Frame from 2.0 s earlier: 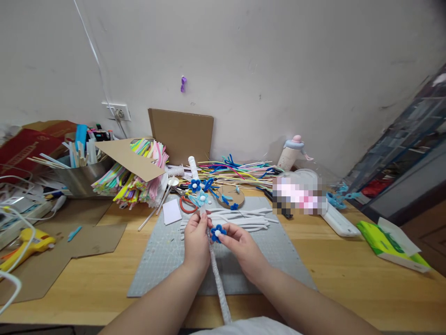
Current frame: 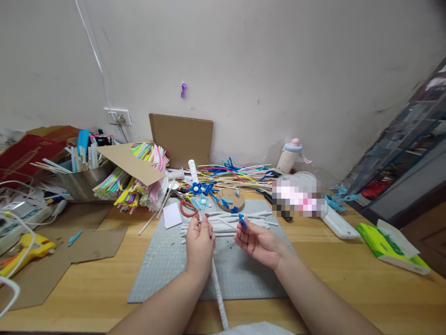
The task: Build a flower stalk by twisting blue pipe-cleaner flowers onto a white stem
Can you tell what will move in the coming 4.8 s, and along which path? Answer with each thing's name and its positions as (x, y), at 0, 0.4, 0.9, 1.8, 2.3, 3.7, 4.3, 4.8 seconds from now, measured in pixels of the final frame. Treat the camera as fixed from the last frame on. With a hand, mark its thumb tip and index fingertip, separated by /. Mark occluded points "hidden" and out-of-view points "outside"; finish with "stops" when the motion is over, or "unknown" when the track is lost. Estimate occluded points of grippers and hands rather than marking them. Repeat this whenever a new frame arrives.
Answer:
white wrapped stem with flowers: (204, 226) (206, 227) (208, 227) (209, 228) (210, 228) (200, 224) (203, 226) (223, 235)
dark blue pipe-cleaner flower: (242, 221) (242, 219) (242, 219) (223, 237) (219, 242) (211, 248) (221, 235) (224, 219)
right hand: (243, 219)/(241, 221) (244, 221)/(243, 221) (243, 219)/(244, 221) (222, 240)/(229, 238) (220, 247)/(225, 251) (216, 261)/(212, 262) (225, 243)/(227, 246) (226, 229)/(227, 232)

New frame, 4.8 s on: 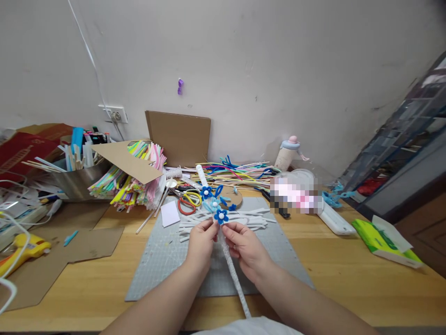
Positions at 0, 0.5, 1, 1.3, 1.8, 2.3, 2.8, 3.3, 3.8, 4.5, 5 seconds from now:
dark blue pipe-cleaner flower: (221, 217) (232, 212) (220, 223) (219, 221) (217, 218) (218, 220) (218, 222) (219, 220) (220, 222) (222, 225) (220, 221)
left hand: (221, 221)/(222, 226) (222, 220)/(224, 225) (226, 227)/(227, 228) (226, 228)/(227, 232) (226, 227)/(224, 234) (229, 229)/(230, 227) (230, 232)/(228, 230) (228, 232)/(228, 229) (228, 228)/(229, 231) (231, 231)/(232, 231) (229, 229)/(229, 228)
right hand: (224, 227)/(224, 230) (231, 224)/(232, 225) (221, 230)/(224, 232) (224, 230)/(226, 233) (231, 232)/(224, 228) (230, 233)/(226, 231) (229, 235)/(226, 236) (229, 233)/(226, 233) (227, 233)/(227, 236) (228, 237)/(229, 241) (228, 233)/(232, 235)

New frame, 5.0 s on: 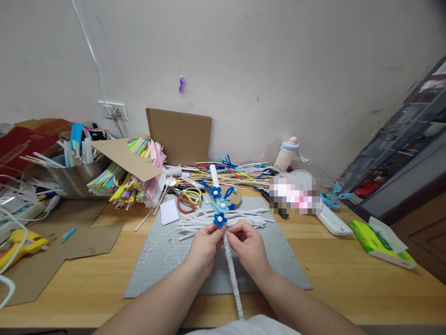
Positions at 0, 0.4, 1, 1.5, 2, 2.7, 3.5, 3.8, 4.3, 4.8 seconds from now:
white wrapped stem with flowers: (225, 234) (216, 232) (218, 217) (216, 225) (233, 229) (231, 206) (223, 211) (230, 218) (232, 216) (225, 222)
dark blue pipe-cleaner flower: (220, 220) (241, 222) hidden hidden hidden hidden hidden hidden hidden (264, 223)
left hand: (228, 227)/(229, 227) (218, 222)/(217, 221) (226, 213)/(223, 216) (225, 217)/(223, 219) (226, 228)/(236, 236) (231, 209)/(231, 212) (235, 214)/(230, 213) (230, 220)/(235, 223) (236, 220)/(233, 217) (230, 219)/(230, 219)
right hand: (227, 232)/(231, 234) (251, 235)/(256, 230) (238, 217)/(234, 214) (242, 225)/(241, 234) (251, 213)/(251, 223) (253, 236)/(248, 240) (243, 217)/(242, 225) (250, 223)/(242, 226) (239, 216)/(233, 224) (268, 191)/(261, 197)

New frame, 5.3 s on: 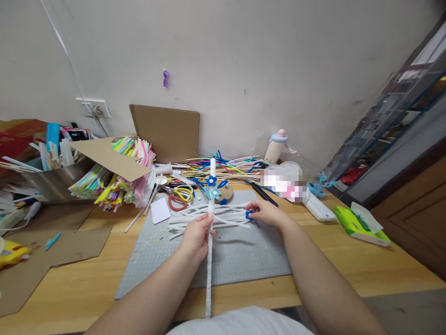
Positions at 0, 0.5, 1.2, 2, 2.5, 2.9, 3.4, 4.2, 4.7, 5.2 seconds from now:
white wrapped stem with flowers: (211, 222) (211, 223) (215, 227) (216, 228) (217, 229) (216, 229) (215, 223) (218, 226) (223, 229) (220, 229)
dark blue pipe-cleaner flower: (249, 214) (254, 202) (218, 210) (216, 212) (218, 212) (217, 211) (212, 208) (217, 209) (222, 213) (219, 215)
left hand: (214, 217)/(213, 215) (215, 217)/(214, 216) (219, 219)/(218, 218) (222, 219)/(219, 219) (224, 220)/(221, 222) (222, 219)/(220, 222) (217, 215)/(218, 215) (222, 218)/(222, 217) (225, 223)/(227, 221) (225, 223)/(224, 225)
right hand: (251, 217)/(247, 211) (256, 204)/(254, 200) (219, 212)/(220, 208) (224, 206)/(227, 208) (221, 208)/(224, 215) (221, 208)/(224, 215) (232, 202)/(230, 208) (226, 208)/(222, 209) (228, 212)/(226, 211) (224, 212)/(222, 212)

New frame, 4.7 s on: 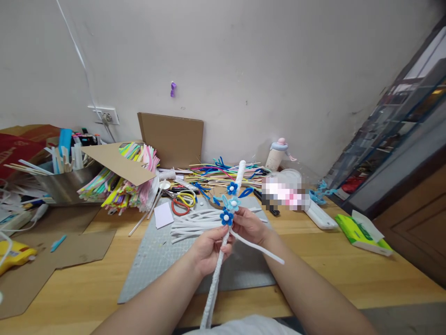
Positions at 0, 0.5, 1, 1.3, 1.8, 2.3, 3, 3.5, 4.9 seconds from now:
white wrapped stem with flowers: (226, 234) (224, 234) (227, 238) (225, 237) (225, 238) (220, 233) (221, 232) (221, 232) (217, 230)
dark blue pipe-cleaner flower: (226, 218) (224, 220) (229, 223) (228, 223) (227, 222) (222, 217) (223, 214) (222, 215) (219, 212)
left hand: (229, 228)/(230, 226) (228, 228)/(227, 230) (233, 232)/(231, 234) (232, 231)/(228, 234) (230, 231)/(228, 235) (225, 225)/(220, 230) (222, 222)/(220, 228) (225, 224)/(222, 229) (221, 220)/(220, 226)
right hand: (232, 217)/(230, 216) (228, 217)/(225, 217) (229, 221)/(236, 225) (227, 222)/(236, 225) (226, 220)/(235, 226) (224, 219)/(227, 224) (224, 216)/(230, 224) (224, 217)/(228, 224) (224, 222)/(223, 227)

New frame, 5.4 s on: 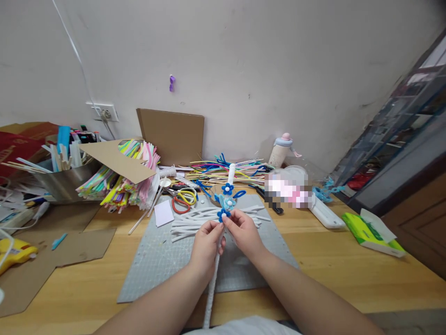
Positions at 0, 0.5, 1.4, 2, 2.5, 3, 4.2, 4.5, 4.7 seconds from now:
white wrapped stem with flowers: (220, 232) (221, 232) (222, 237) (222, 238) (223, 237) (217, 222) (225, 202) (219, 202) (214, 202)
dark blue pipe-cleaner flower: (224, 215) (223, 216) (229, 222) (229, 224) (230, 224) (227, 215) (228, 209) (225, 206) (224, 196)
left hand: (226, 223)/(222, 230) (226, 224)/(222, 230) (229, 228)/(224, 236) (229, 229)/(224, 237) (229, 229)/(224, 237) (223, 221)/(219, 227) (219, 213)/(221, 215) (214, 206)/(216, 210) (220, 200)/(215, 207)
right hand: (224, 217)/(228, 225) (238, 203)/(238, 208) (222, 204)/(224, 208) (223, 206)/(226, 207) (231, 213)/(229, 213) unknown

